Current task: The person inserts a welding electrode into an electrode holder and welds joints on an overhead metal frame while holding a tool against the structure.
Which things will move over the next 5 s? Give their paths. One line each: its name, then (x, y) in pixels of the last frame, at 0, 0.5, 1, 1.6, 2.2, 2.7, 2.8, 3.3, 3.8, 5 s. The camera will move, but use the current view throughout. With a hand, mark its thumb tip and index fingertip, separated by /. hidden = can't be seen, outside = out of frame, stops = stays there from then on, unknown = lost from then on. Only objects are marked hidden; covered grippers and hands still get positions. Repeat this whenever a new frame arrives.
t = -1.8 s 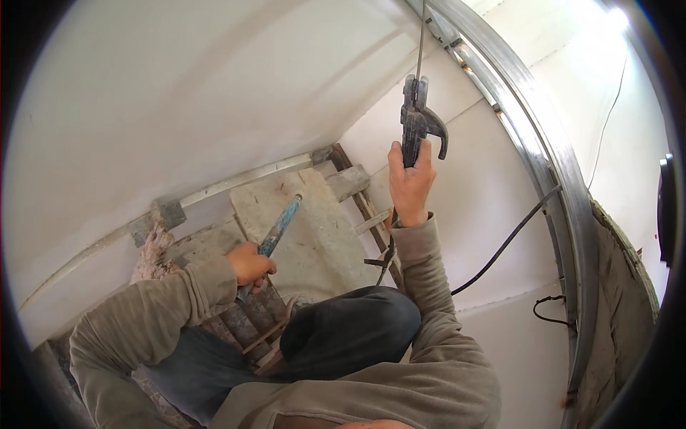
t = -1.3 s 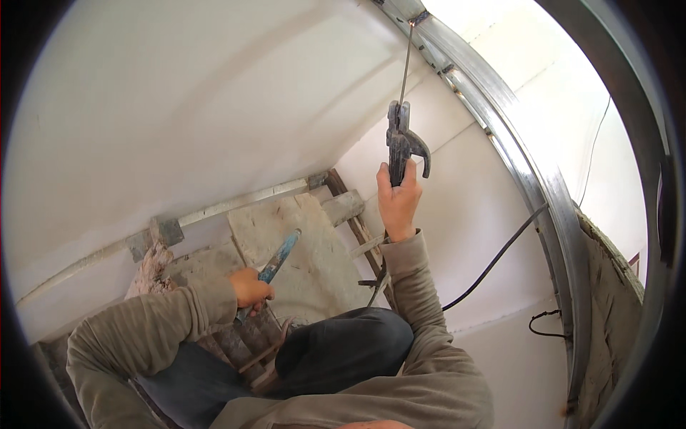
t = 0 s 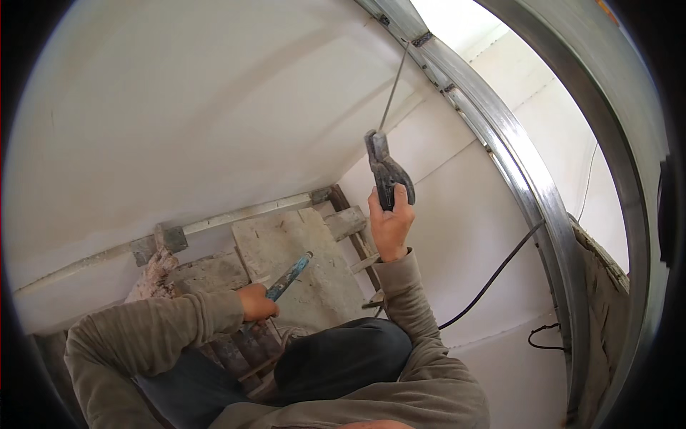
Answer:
black electrode holder: (384, 171) (394, 159) (390, 158) (394, 158) (386, 167) (395, 160) (394, 160) (396, 163) (398, 165) (393, 160)
thin welding electrode rod: (393, 88) (407, 82) (401, 88) (405, 82) (394, 82) (407, 84) (406, 84) hidden hidden (399, 100)
right hand: (373, 192)/(385, 180) (383, 182)/(394, 175) (380, 182)/(391, 173) (380, 180)/(390, 173) (378, 186)/(388, 179) (384, 181)/(395, 176) stops

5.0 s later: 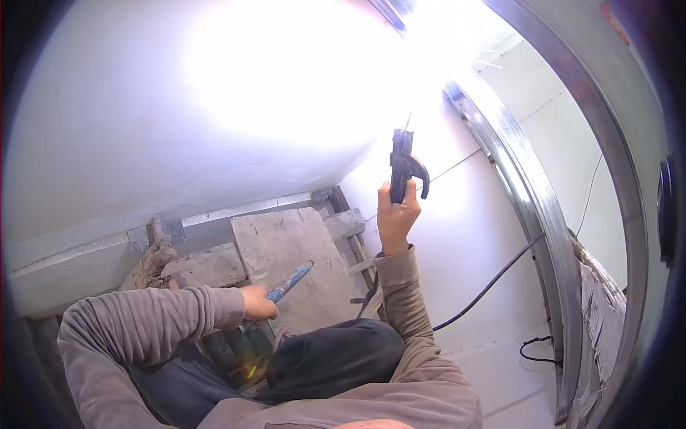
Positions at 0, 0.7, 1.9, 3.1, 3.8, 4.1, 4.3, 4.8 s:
thin welding electrode rod: (412, 107) (433, 87) (425, 93) (418, 94) (430, 94) (420, 92) (410, 88) (412, 91)

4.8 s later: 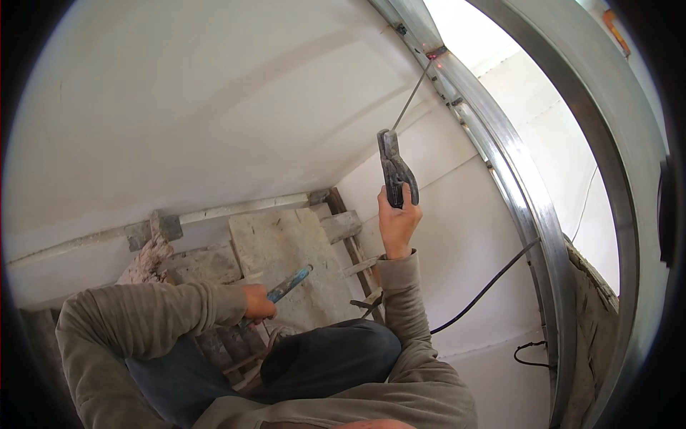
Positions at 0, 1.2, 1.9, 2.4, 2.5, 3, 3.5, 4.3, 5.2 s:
black electrode holder: (393, 168) (390, 166) (396, 166) (398, 162) (397, 161) (397, 161) (402, 160) (402, 157) (429, 163)
thin welding electrode rod: (413, 94) (404, 103) (413, 101) (415, 94) (415, 94) (410, 103) (418, 92) (412, 102) (438, 95)
right hand: (383, 188)/(396, 182) (382, 188)/(392, 178) (386, 184)/(395, 178) (385, 181)/(397, 176) (384, 182)/(395, 176) (385, 182)/(392, 178) (389, 177)/(397, 176) (387, 177)/(394, 176) (408, 179)/(415, 170)

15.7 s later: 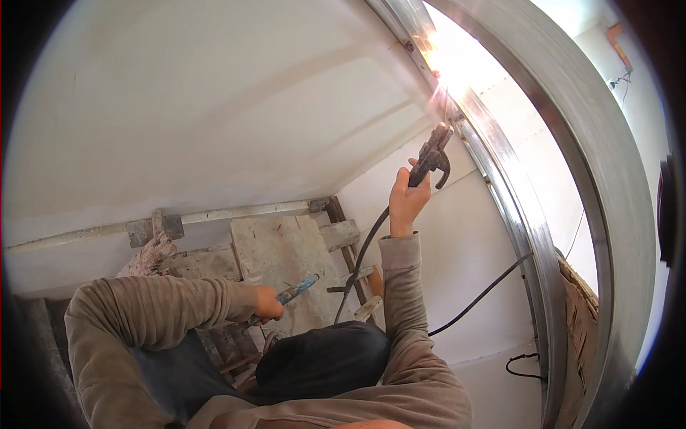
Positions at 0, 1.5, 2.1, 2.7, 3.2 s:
black electrode holder: (431, 156) (431, 152) (424, 150) (427, 153) (426, 185)
right hand: (406, 169)/(411, 161) (406, 166)/(413, 158) (402, 166)/(410, 156) (403, 166)/(410, 158) (396, 190)/(403, 181)

